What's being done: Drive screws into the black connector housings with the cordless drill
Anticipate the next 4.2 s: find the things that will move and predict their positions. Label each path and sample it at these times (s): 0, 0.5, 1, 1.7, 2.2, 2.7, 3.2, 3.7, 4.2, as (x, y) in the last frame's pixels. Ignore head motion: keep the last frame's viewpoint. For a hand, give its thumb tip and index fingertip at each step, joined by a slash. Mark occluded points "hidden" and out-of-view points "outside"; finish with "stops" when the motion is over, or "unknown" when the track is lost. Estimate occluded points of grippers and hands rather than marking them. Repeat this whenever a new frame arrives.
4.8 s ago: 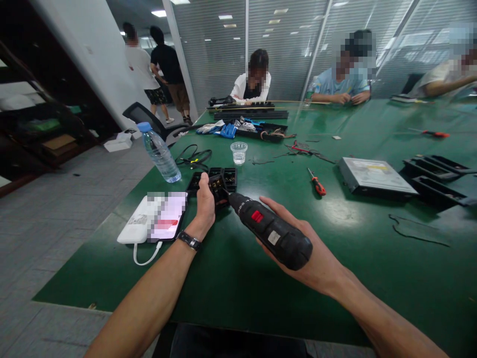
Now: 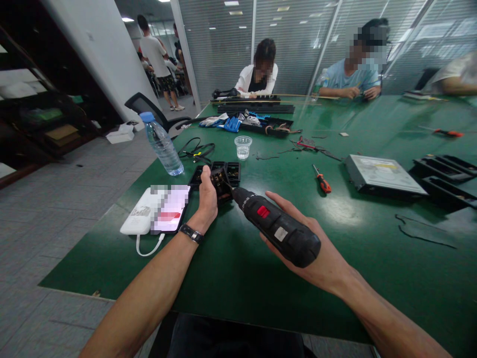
right hand: (272, 245)/(265, 193) (272, 244)/(264, 194) (270, 240)/(263, 194) (271, 242)/(262, 194) (272, 243)/(263, 193) (271, 242)/(263, 194) (266, 238)/(262, 194) stops

